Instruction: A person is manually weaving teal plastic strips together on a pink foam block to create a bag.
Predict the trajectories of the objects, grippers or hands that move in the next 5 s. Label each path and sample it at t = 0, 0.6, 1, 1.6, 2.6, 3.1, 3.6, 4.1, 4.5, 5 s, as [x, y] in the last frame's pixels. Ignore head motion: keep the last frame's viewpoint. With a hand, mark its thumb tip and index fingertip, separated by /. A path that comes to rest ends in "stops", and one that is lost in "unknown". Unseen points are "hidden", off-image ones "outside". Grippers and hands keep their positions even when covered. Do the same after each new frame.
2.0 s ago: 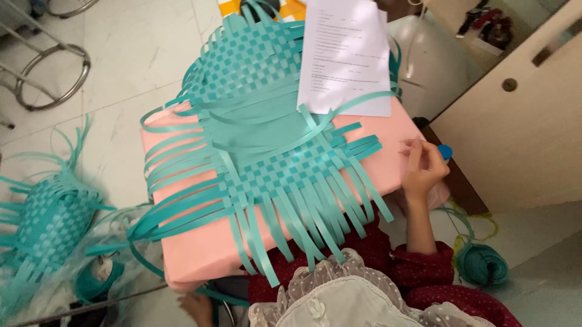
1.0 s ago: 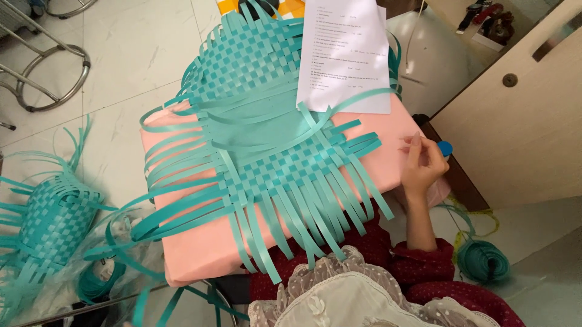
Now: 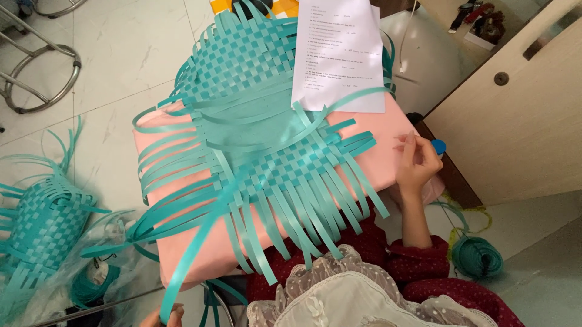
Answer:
long dark teal plastic strip: [189, 256] [228, 249] [222, 250] [228, 262] [189, 254] [188, 253] [189, 257] [188, 265] [163, 251] [180, 214]
left hand: [183, 304]/[185, 309] [195, 289]/[196, 282] [178, 291]/[178, 284] [229, 297]/[207, 278] [186, 258]/[190, 250] [186, 256]/[189, 247] [197, 253]/[200, 245] [191, 269]/[188, 247] [109, 259]/[75, 273] [104, 215]/[96, 200]
right hand: [412, 134]/[405, 139] [357, 178]/[349, 165] [315, 221]/[304, 210] [324, 237]/[323, 229] [248, 231]/[236, 228] [257, 247]/[235, 238] [232, 225]/[234, 213] [246, 202]/[242, 197] [308, 159]/[308, 158] [325, 167]/[325, 167]

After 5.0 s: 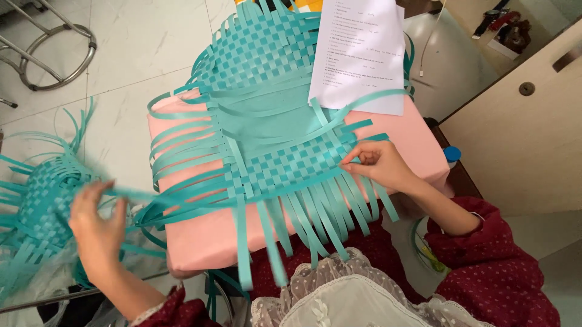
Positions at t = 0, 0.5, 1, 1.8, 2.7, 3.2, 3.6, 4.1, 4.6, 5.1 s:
long dark teal plastic strip: [195, 203] [200, 231] [204, 219] [175, 245] [167, 222] [155, 226] stops
left hand: [120, 199]/[112, 184] [255, 216]/[250, 199] [306, 214]/[294, 185] [231, 225]/[227, 215] [256, 232]/[237, 208] [255, 235]/[236, 210] [251, 261]/[251, 225] [256, 256]/[256, 225] [256, 251]/[257, 225] [257, 250]/[256, 224]
right hand: [343, 166]/[343, 166] [338, 164]/[341, 166] [347, 181]/[349, 174] [297, 189]/[302, 192] [303, 206]/[292, 174] [279, 203]/[266, 205] [278, 204]/[269, 207] stops

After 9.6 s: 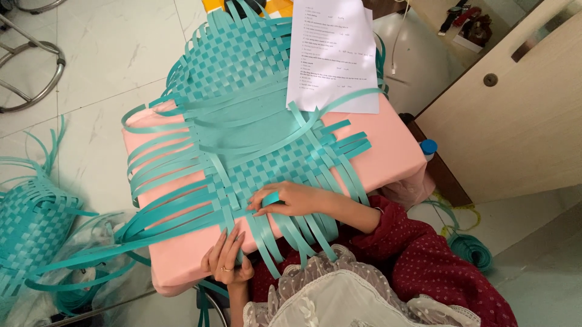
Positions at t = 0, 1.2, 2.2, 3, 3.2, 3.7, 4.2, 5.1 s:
long dark teal plastic strip: [136, 243] [135, 245] [145, 260] [71, 315] [65, 314] [81, 313] [86, 311] [119, 283]
left hand: [244, 258]/[242, 236] [235, 274]/[234, 240] [228, 253]/[215, 235] outside [178, 289]/[173, 278] [186, 276]/[179, 266] [201, 265]/[200, 252] [174, 259]/[159, 249]
right hand: [261, 213]/[256, 214] [261, 210]/[251, 211] [263, 240]/[247, 236] [226, 256]/[218, 250] [239, 256]/[217, 252] [226, 257]/[215, 249] [216, 236]/[211, 223] [250, 210]/[245, 203]

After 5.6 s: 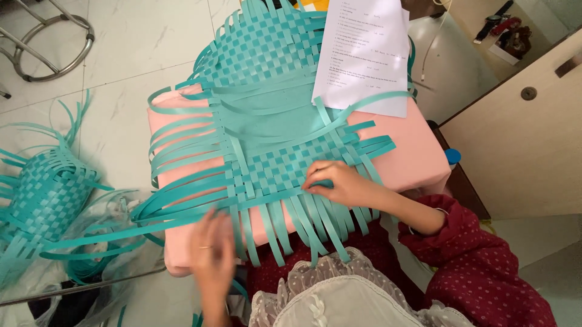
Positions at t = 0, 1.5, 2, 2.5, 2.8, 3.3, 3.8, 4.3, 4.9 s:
long dark teal plastic strip: [150, 229] [139, 235] [141, 233] [140, 233] [140, 234] [141, 234] [140, 234] [147, 232] [150, 236]
left hand: [224, 233]/[220, 214] [233, 211]/[235, 206] [234, 211]/[237, 203] [235, 207]/[237, 204] [234, 205]/[236, 201] [233, 204]/[235, 196] [231, 204]/[232, 197] [243, 209]/[243, 192] [241, 222]/[208, 186]
right hand: [308, 191]/[303, 191] [251, 205]/[249, 191] [251, 204]/[249, 188] [247, 207]/[245, 191] [252, 211]/[246, 198] [252, 220]/[247, 199] [264, 244]/[251, 228] [275, 208]/[272, 206] [274, 194]/[270, 194]

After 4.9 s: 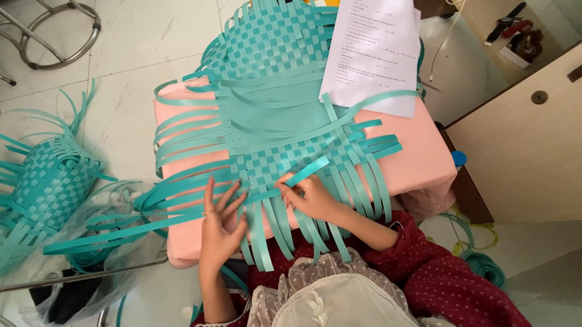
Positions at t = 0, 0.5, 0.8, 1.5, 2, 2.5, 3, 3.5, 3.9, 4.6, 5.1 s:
long dark teal plastic strip: [155, 225] [154, 222] [154, 221] [155, 218] [154, 219] [159, 215] [159, 215] [162, 219] [165, 231] [167, 221] [166, 217]
left hand: [246, 215]/[214, 177] [245, 218]/[217, 178] [257, 219]/[221, 177] [249, 212]/[249, 196] [244, 211]/[245, 200] [248, 215]/[253, 201] [248, 215]/[253, 193] [259, 218]/[258, 200] [261, 216]/[227, 180] [263, 213]/[271, 176] [261, 208]/[261, 204]
right hand: [280, 188]/[275, 189] [281, 195]/[276, 195] [282, 194]/[277, 194] [261, 228]/[251, 193] [261, 211]/[248, 208] [266, 185]/[256, 173] [278, 216]/[264, 205] [276, 207]/[275, 201] [276, 191]/[280, 196] [274, 200]/[273, 192] [278, 212]/[272, 203]

